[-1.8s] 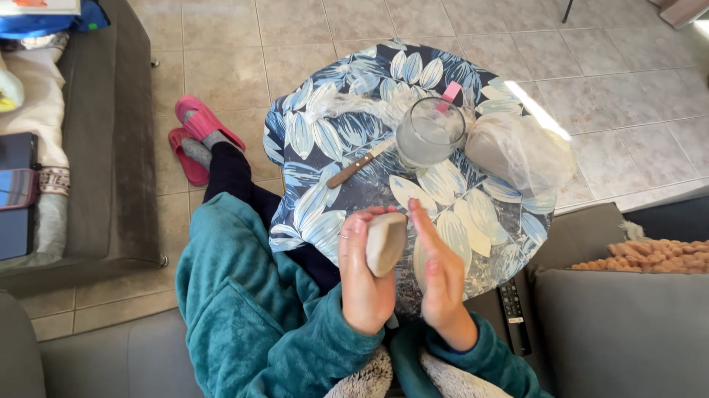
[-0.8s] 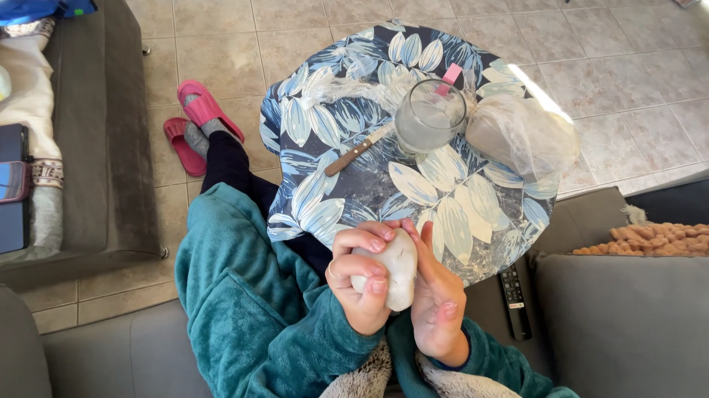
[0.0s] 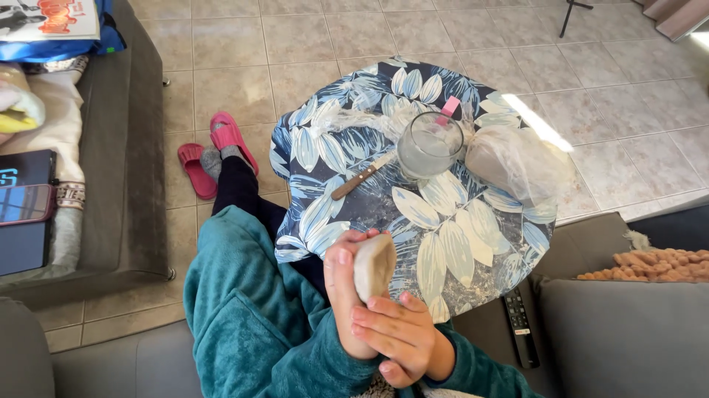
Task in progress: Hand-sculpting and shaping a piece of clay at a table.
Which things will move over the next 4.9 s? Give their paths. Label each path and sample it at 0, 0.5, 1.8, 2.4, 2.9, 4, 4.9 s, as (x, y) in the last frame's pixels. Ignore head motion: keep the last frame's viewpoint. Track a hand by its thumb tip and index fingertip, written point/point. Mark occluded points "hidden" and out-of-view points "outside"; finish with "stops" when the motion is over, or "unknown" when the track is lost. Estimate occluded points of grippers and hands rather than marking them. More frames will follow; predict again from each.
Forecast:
small gray clay bowl: (374, 269) (396, 251) (405, 241) (390, 251) (402, 243) (375, 251) (375, 297)
left hand: (341, 254)/(365, 242) (359, 239)/(380, 222) (426, 280)/(422, 253) (366, 252)/(357, 226) (437, 278)/(391, 208) (343, 235)/(381, 239) (344, 266)/(366, 273)
right hand: (391, 360)/(362, 322) (426, 268)/(421, 210) (442, 255)/(410, 223) (398, 273)/(389, 241) (465, 246)/(420, 211) (365, 328)/(345, 269) (377, 284)/(383, 247)

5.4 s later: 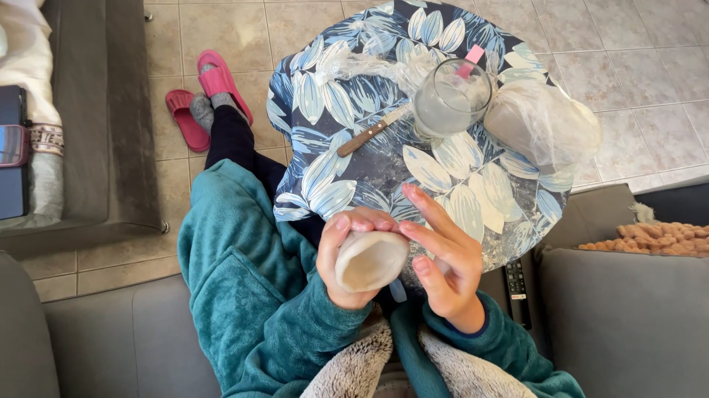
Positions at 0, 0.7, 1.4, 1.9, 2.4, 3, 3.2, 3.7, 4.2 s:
small gray clay bowl: (372, 261) (396, 270) (380, 259) (379, 258) (382, 262) (387, 264) (385, 263) (380, 255) (376, 248)
left hand: (339, 224)/(364, 231) (381, 224)/(400, 226) (356, 233)/(375, 231) (368, 229)/(375, 233) (365, 237)/(379, 240) (366, 238)/(379, 240) (366, 235)/(377, 238) (353, 216)/(374, 224) (344, 210)/(361, 219)
right hand: (421, 253)/(406, 222) (396, 262)/(393, 237) (413, 269)/(394, 231) (407, 287)/(378, 267) (428, 261)/(399, 226) (419, 276)/(386, 258) (414, 285)/(380, 274) (416, 304)/(382, 303) (371, 274)/(398, 198)

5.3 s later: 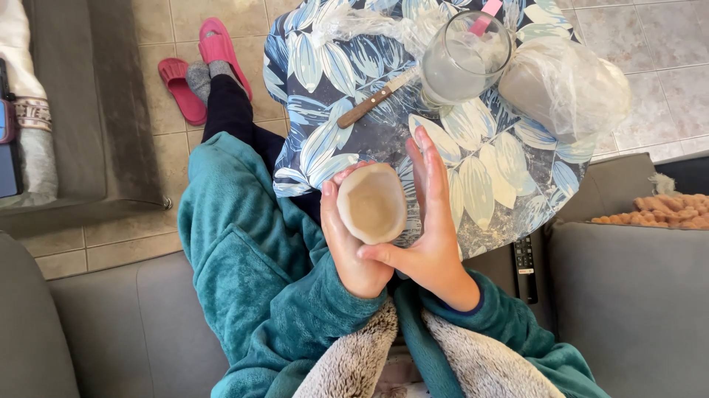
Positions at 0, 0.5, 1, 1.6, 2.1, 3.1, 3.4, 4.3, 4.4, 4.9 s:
small gray clay bowl: (372, 203) (378, 186) (389, 187) (423, 179) (442, 180) (442, 175) (442, 177) (432, 167) (432, 167) (424, 166)
left hand: (326, 190)/(362, 169) (343, 183)/(360, 151) (349, 181)/(361, 146) (428, 214)/(419, 150) (449, 211)/(453, 143) (435, 199)/(445, 145) (434, 198)/(445, 145) (404, 210)/(395, 114) (415, 222)/(407, 117) (434, 197)/(424, 116)
right hand: (362, 257)/(433, 149) (397, 210)/(392, 193) (409, 221)/(404, 189) (460, 164)/(434, 158) (504, 185)/(497, 142) (474, 229)/(496, 176) (478, 217)/(507, 167) (418, 216)/(405, 201) (446, 227)/(429, 215) (424, 193)/(432, 133)

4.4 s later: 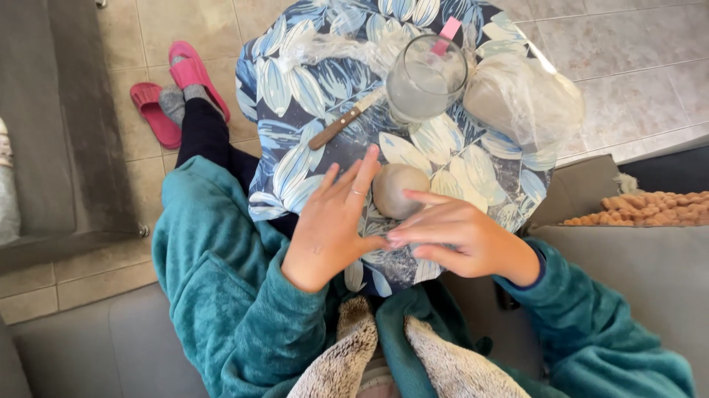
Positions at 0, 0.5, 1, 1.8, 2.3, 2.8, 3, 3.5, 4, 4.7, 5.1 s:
small gray clay bowl: (401, 190) (394, 189) (388, 197) (387, 196) (369, 182) (351, 169) (379, 98) (388, 201) (375, 202) (370, 198) (377, 194)
left hand: (389, 245)/(371, 146) (406, 219)/(389, 143) (381, 221)/(392, 161) (376, 208)/(388, 161) (365, 207)/(378, 193) (338, 194)/(356, 151) (369, 128)/(382, 81) (386, 229)/(382, 186) (386, 223)/(382, 160) (379, 218)/(374, 145) (366, 217)/(365, 156)
right hand: (418, 248)/(401, 238) (396, 215)/(399, 157) (407, 217)/(394, 170) (404, 215)/(391, 165) (422, 213)/(408, 191) (456, 201)/(439, 163) (485, 105)/(490, 31) (401, 218)/(390, 175) (383, 230)/(386, 196) (370, 227)/(374, 186) (412, 226)/(406, 187)

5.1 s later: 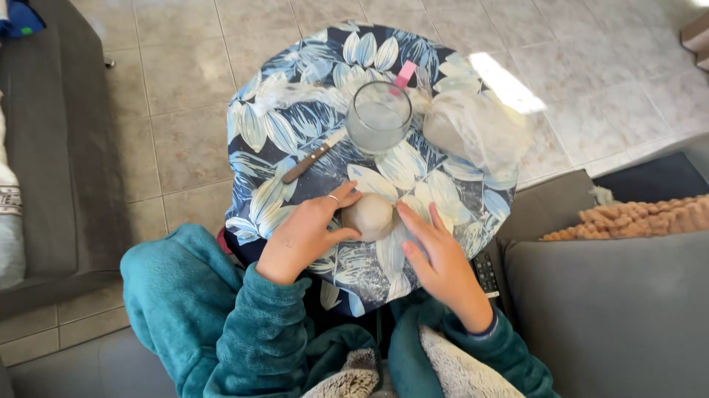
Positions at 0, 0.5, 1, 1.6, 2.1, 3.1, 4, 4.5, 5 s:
small gray clay bowl: (369, 217) (363, 216) (376, 216) (396, 222) (380, 215) (377, 211) (363, 216) (370, 215) (375, 209)
left hand: (359, 239)/(356, 183) (337, 229)/(334, 182) (332, 220)/(367, 176) (371, 240)/(396, 198) (373, 238)/(380, 202) (384, 229)/(373, 188) (327, 208)/(320, 192) (362, 231)/(359, 191) (379, 231)/(375, 185)
right hand: (402, 245)/(395, 210) (351, 224)/(359, 205) (380, 264)/(372, 245) (398, 254)/(405, 208) (376, 251)/(391, 201) (395, 234)/(395, 195) (354, 243)/(353, 210) (377, 281)/(367, 231) (392, 253)/(386, 206)

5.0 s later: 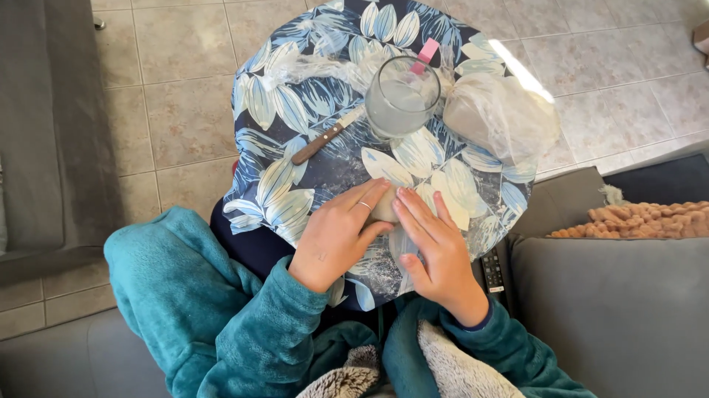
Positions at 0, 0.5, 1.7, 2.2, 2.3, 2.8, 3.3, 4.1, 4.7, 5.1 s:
small gray clay bowl: (383, 206) (389, 208) (373, 201) (355, 185) (344, 188) (339, 194) (354, 221) (386, 273) (374, 259) (379, 273)
left hand: (386, 228)/(384, 181) (409, 230)/(393, 179) (398, 210)/(370, 156) (369, 187)/(347, 158) (353, 181)/(345, 157) (300, 164)/(327, 159) (323, 195)/(340, 188) (380, 273)/(382, 256) (373, 266)/(366, 248) (379, 261)/(384, 243)
right hand: (402, 254)/(394, 203) (463, 248)/(442, 193) (477, 235)/(461, 190) (454, 230)/(433, 207) (431, 234)/(421, 207) (367, 228)/(389, 164) (388, 259)/(369, 183) (427, 266)/(403, 216) (426, 308)/(390, 280) (398, 264)/(406, 244)

